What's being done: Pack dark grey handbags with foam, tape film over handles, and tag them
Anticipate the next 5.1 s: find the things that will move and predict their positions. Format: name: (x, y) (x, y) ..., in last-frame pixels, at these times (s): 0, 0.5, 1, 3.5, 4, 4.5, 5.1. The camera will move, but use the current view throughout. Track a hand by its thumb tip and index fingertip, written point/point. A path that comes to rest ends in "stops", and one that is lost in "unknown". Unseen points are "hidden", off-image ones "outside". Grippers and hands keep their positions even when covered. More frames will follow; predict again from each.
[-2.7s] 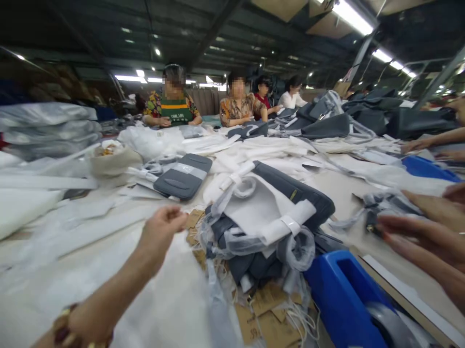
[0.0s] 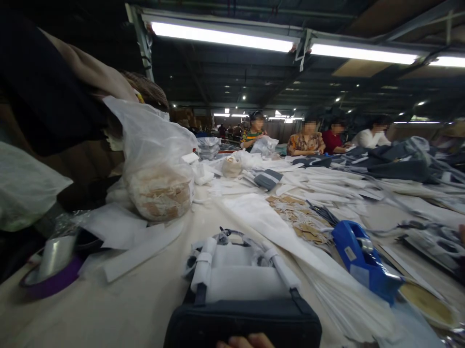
dark grey handbag with foam-wrapped handles: (273, 245) (237, 315) (239, 310) (233, 299) (244, 301) (240, 306) (238, 314)

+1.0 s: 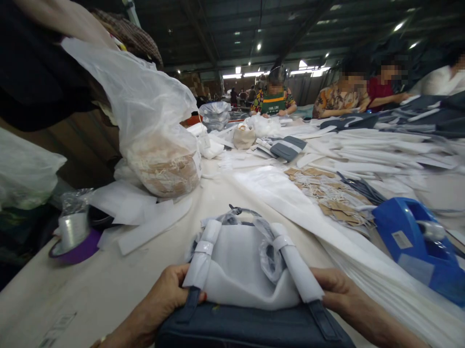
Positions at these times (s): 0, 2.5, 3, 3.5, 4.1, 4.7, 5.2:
dark grey handbag with foam-wrapped handles: (248, 304) (242, 288) (255, 294) (250, 300) (248, 307) (244, 305) (254, 304)
left hand: (209, 300)/(211, 280) (207, 264)/(196, 237) (203, 266)/(209, 234) (203, 264)/(208, 265) outside/(200, 296) (191, 317)/(188, 304) (204, 316)/(212, 300)

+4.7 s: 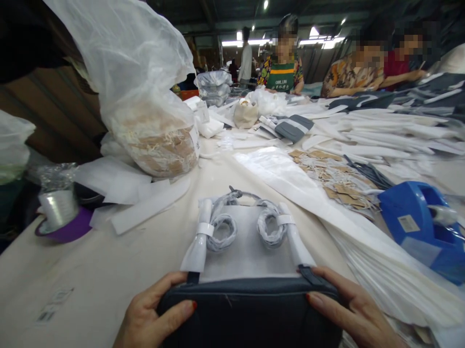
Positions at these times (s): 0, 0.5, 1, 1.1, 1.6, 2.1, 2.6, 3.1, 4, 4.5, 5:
dark grey handbag with foam-wrapped handles: (248, 285) (258, 285) (260, 279) (262, 278) (256, 298) (256, 300) (254, 304) (257, 299) (256, 286) (254, 274) (250, 277)
left hand: (194, 299)/(189, 284) (208, 300)/(216, 284) (114, 347)/(115, 336) (158, 339)/(162, 317) (188, 294)/(198, 311) (161, 330)/(169, 309) (203, 311)/(193, 274) (200, 335)/(207, 282) (210, 302)/(210, 278) (216, 265)/(203, 258) (215, 262)/(203, 259)
right hand: (308, 289)/(299, 277) (310, 292)/(298, 271) (312, 292)/(300, 267) (312, 293)/(300, 268) (309, 289)/(292, 270) (310, 292)/(295, 276) (308, 286)/(300, 281) (323, 296)/(300, 272) (307, 271)/(301, 276) (288, 253)/(291, 263) (292, 253)/(297, 237)

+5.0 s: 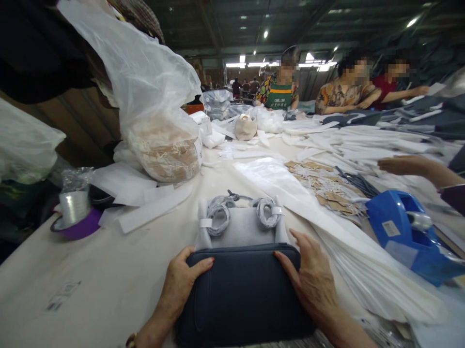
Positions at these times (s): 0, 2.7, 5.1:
dark grey handbag with foam-wrapped handles: (243, 273) (246, 236) hidden
left hand: (213, 258)/(202, 258) (248, 205)/(248, 214) unknown
right hand: (281, 251)/(287, 237) (341, 234)/(338, 219) (228, 201)/(230, 196)

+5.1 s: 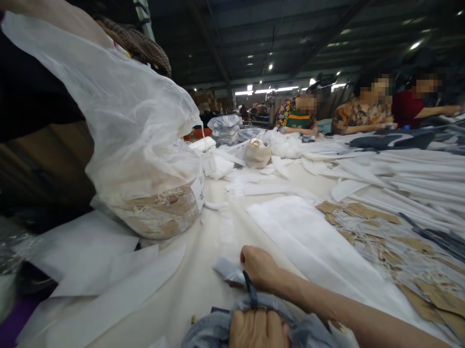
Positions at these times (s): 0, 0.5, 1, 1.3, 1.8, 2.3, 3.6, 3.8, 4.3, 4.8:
translucent film strip: (229, 237) (228, 248) (251, 268) (253, 271) (257, 280) (253, 279) (261, 305) (250, 316) outside hidden
right hand: (236, 283)/(240, 268) (239, 266)/(238, 256) (258, 265)/(264, 265) (261, 276)/(268, 277) (265, 291)/(267, 286) (270, 294)/(264, 285) (294, 305)/(282, 287) outside/(280, 313) unknown

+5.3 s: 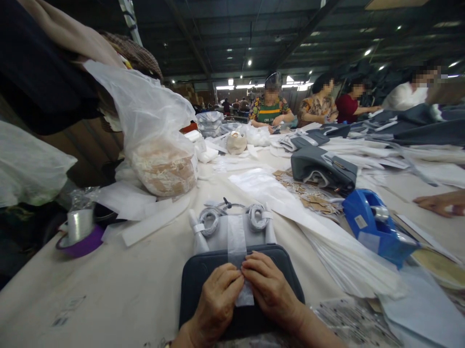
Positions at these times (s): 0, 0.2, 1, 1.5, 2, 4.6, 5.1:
left hand: (236, 280)/(249, 280) (234, 294)/(248, 283) (242, 325)/(245, 284) (246, 324)/(244, 279) (241, 317)/(244, 282) unknown
right hand: (253, 275)/(239, 273) (262, 292)/(243, 285) outside unknown

